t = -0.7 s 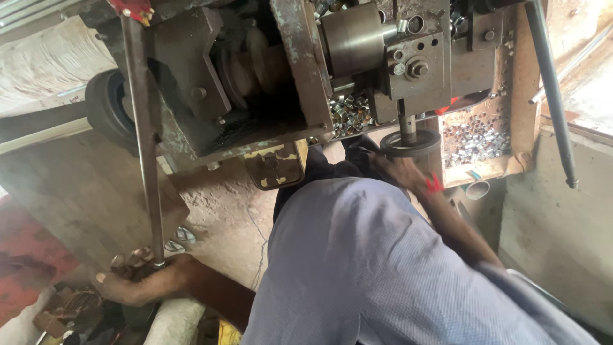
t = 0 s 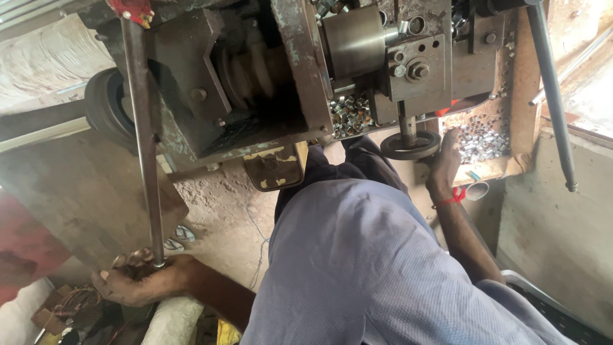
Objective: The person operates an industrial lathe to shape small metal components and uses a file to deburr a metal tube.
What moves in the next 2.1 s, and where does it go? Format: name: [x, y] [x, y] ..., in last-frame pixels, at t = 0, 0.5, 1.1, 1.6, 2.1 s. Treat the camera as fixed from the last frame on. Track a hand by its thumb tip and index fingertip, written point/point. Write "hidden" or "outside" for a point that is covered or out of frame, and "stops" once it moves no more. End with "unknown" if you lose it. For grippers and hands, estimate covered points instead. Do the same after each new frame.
right hand: [458, 133]/[426, 141] [461, 127]/[435, 147] [422, 152]/[413, 152] [387, 150]/[390, 146] [394, 157]/[389, 162]

